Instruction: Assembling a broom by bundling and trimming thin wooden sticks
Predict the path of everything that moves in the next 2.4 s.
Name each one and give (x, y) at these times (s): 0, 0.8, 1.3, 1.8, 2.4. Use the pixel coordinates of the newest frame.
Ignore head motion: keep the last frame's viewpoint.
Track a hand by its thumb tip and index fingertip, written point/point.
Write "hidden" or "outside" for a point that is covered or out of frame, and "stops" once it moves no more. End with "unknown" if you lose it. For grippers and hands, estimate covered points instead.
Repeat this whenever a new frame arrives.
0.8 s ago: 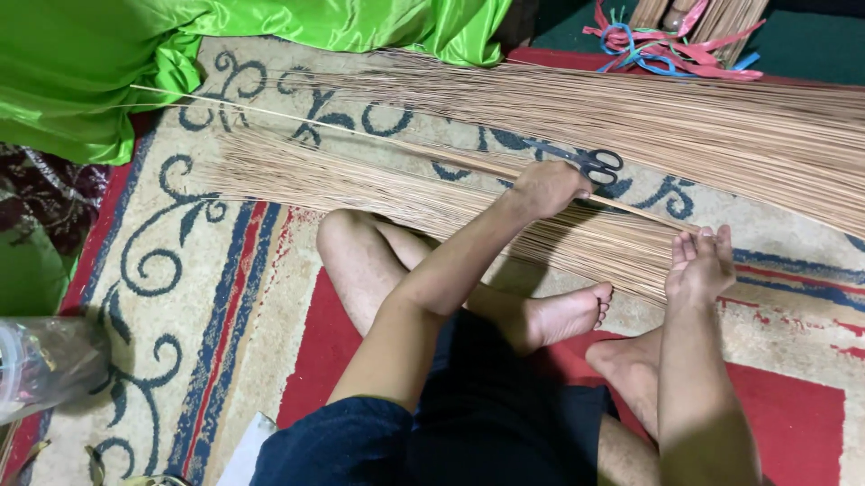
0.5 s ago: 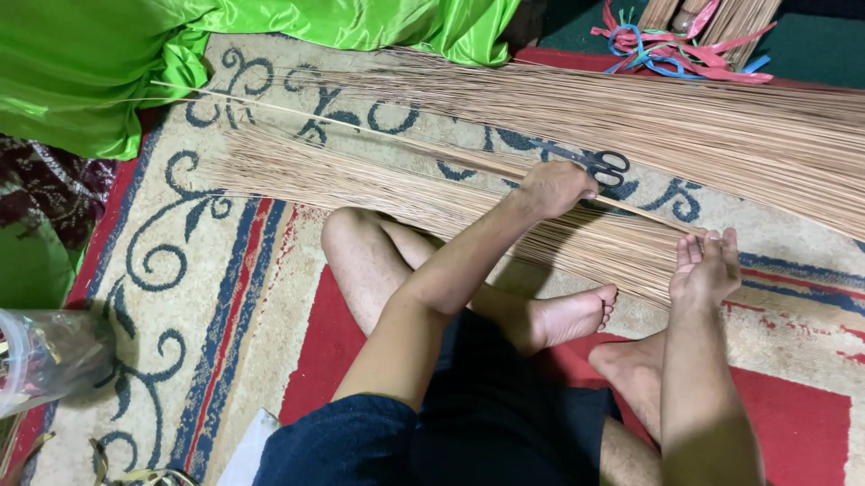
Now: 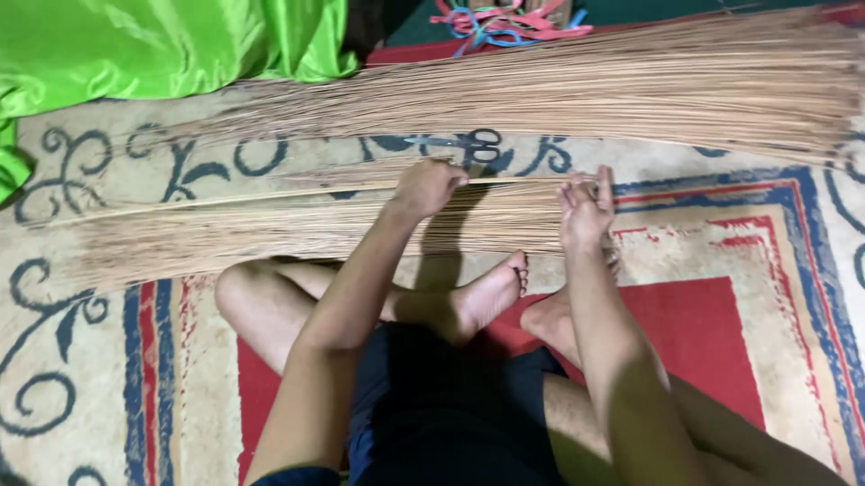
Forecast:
small bunch of long thin sticks: (314, 193) (311, 198) (311, 199) (327, 203) (356, 198)
left hand: (463, 183)/(466, 188) (463, 184)/(465, 188) (458, 187)/(455, 194) (462, 201)/(463, 206) (432, 204)/(438, 197)
right hand: (578, 178)/(605, 167) (576, 180)/(598, 167) (575, 178)/(594, 167) (508, 178)/(506, 166) (529, 199)/(529, 201)

